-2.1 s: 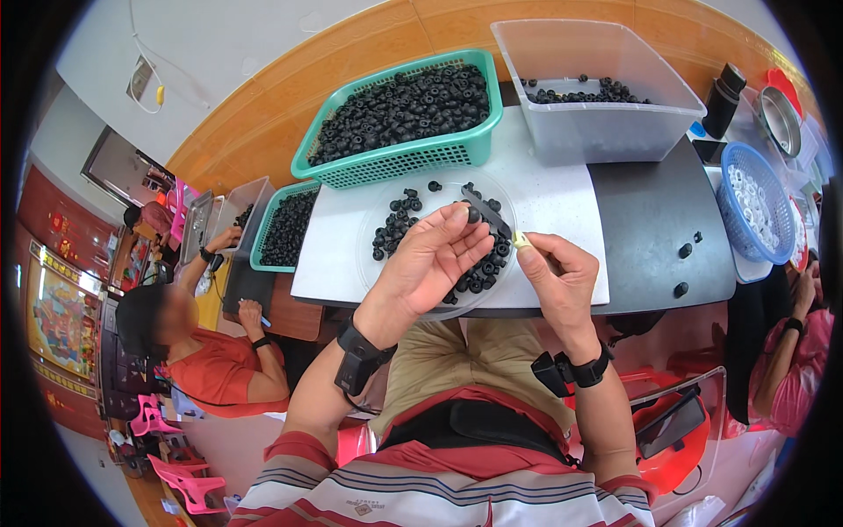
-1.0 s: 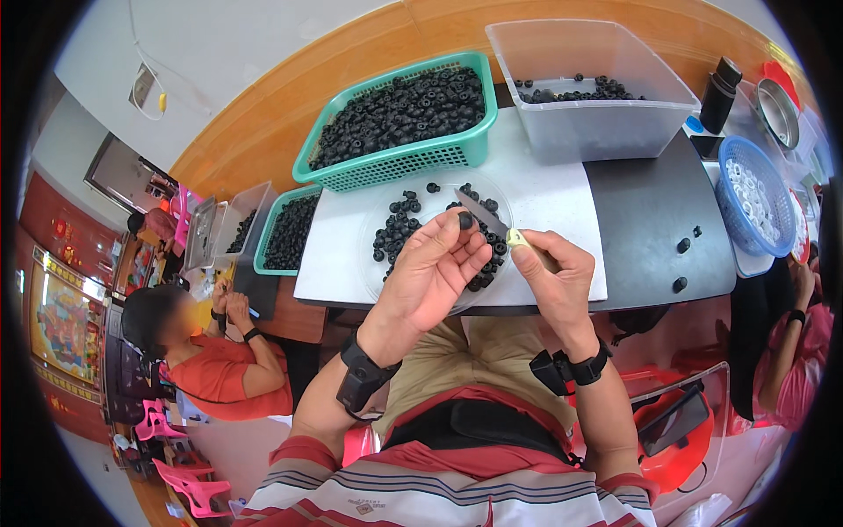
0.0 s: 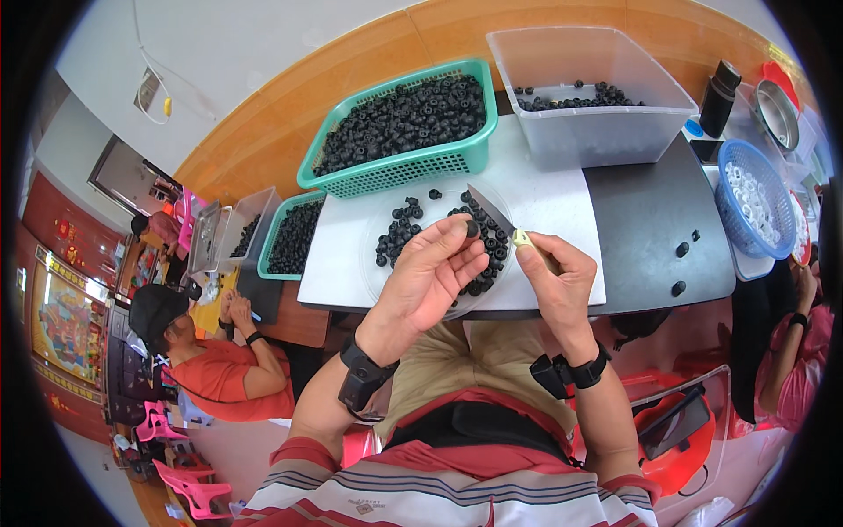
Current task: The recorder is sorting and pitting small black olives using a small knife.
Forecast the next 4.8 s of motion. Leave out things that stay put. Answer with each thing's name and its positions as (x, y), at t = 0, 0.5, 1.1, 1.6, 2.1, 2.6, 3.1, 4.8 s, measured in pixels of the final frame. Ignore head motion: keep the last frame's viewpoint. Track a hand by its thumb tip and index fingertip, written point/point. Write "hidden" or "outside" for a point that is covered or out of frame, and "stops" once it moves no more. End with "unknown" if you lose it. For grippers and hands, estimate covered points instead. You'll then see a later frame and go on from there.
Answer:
small knife with pale yellow handle: (518, 236) (530, 236) (526, 240) (524, 241) (522, 242) (518, 243) (503, 255) (521, 244)
small black olive: hidden hidden hidden (438, 211) (450, 217) (448, 227) (455, 229) hidden
left hand: (454, 226)/(467, 221) (420, 122)/(413, 113) (433, 207)/(437, 193) (433, 216)/(435, 208) (450, 225)/(453, 215) (432, 224)/(438, 221) (450, 230)/(461, 229) (445, 161)/(443, 146)
right hand: (518, 252)/(521, 237) (532, 250)/(531, 238) (528, 252)/(528, 239) (526, 254)/(527, 240) (525, 256)/(524, 243) (520, 258)/(520, 245) (505, 271)/(510, 252) (523, 257)/(523, 245)

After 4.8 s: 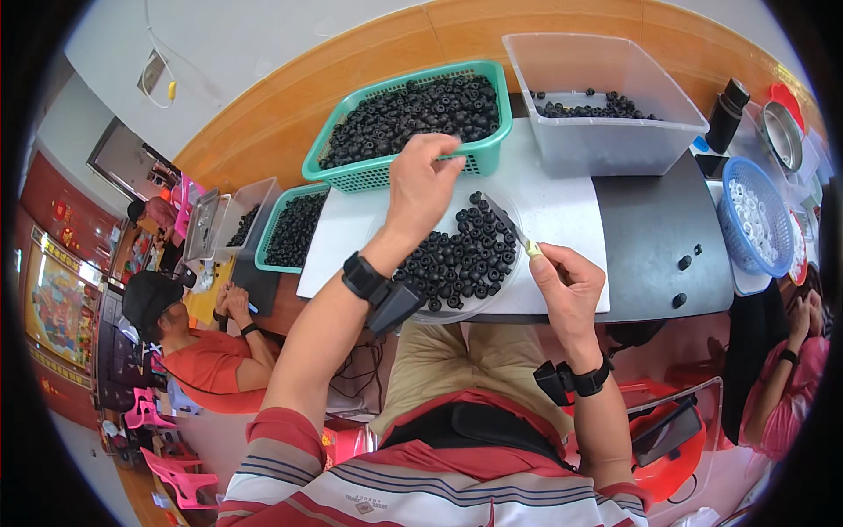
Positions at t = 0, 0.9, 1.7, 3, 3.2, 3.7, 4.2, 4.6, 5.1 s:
small black olive: (476, 198) (476, 199) (485, 215) (482, 228) (483, 230) (486, 238) (487, 243) (490, 241) hidden
left hand: (458, 160)/(456, 145) (478, 205)/(478, 195) (485, 220)/(487, 210) (476, 235)/(486, 221) (474, 234)/(484, 222) (471, 235)/(483, 229) (472, 240)/(483, 231) (475, 235)/(481, 233) (451, 138)/(443, 121)

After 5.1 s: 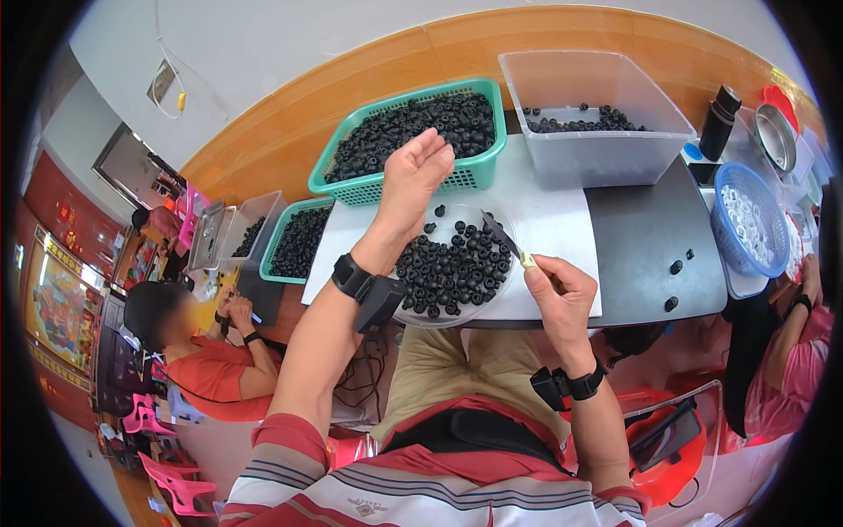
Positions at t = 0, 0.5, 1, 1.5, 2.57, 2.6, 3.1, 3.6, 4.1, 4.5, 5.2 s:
small knife with pale yellow handle: (526, 260) (525, 258) (524, 261) (524, 261) (512, 268) (512, 269) (517, 260) (509, 272) (517, 265) stops
small black olive: (440, 211) (440, 211) (445, 215) (468, 231) (474, 245) (474, 245) (474, 255) (471, 254) (477, 253) hidden hidden
left hand: (449, 154)/(441, 139) (441, 209)/(440, 198) (448, 221)/(448, 207) (462, 238)/(463, 225) (465, 249)/(479, 241) (466, 250)/(480, 241) (460, 256)/(477, 248) (457, 252)/(473, 246) (464, 252)/(470, 246) (426, 161)/(423, 150) (433, 230)/(432, 219)
right hand: (527, 273)/(527, 261) (527, 272)/(527, 260) (527, 273)/(527, 263) (526, 275)/(526, 263) (513, 282)/(516, 265) (513, 282)/(516, 265) (521, 270)/(522, 258) (510, 287)/(514, 269) (520, 278)/(520, 264) stops

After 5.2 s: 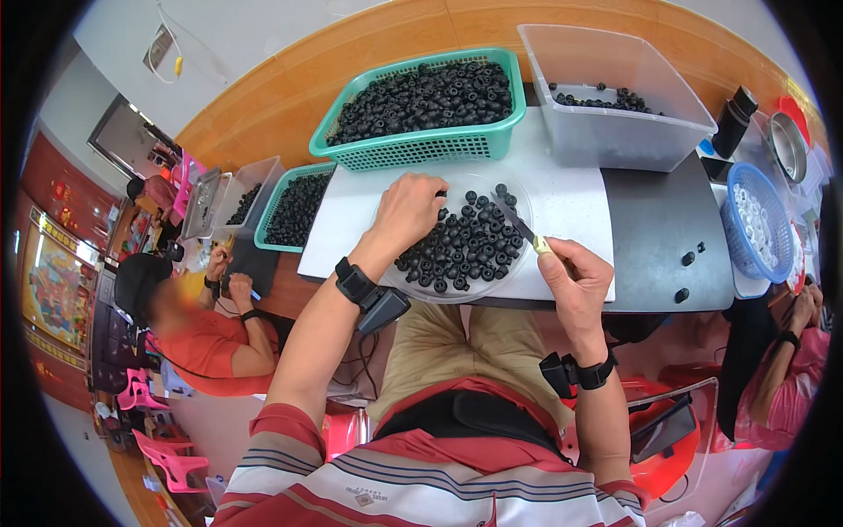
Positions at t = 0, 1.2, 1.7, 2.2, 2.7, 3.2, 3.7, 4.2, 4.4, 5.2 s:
small black olive: (441, 195) (481, 214) (484, 218) (483, 224) (490, 229) (476, 210) hidden hidden hidden hidden
left hand: (440, 200)/(440, 188) (467, 214)/(471, 207) (478, 222)/(484, 216) (480, 228)/(482, 219) (474, 231)/(484, 226) (460, 206)/(462, 204) (431, 149)/(426, 134) (427, 202)/(425, 189) (434, 203)/(433, 191) (439, 211)/(442, 202)

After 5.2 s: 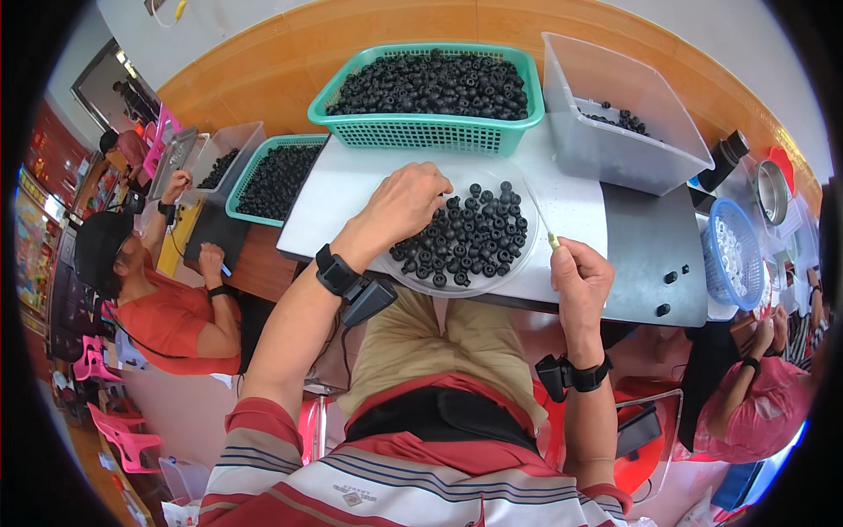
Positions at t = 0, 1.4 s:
small knife with pale yellow handle: (552, 240) (532, 213)
left hand: (440, 200)/(443, 191) (467, 188)/(473, 188)
right hand: (555, 252)/(550, 241) (534, 222)/(531, 216)

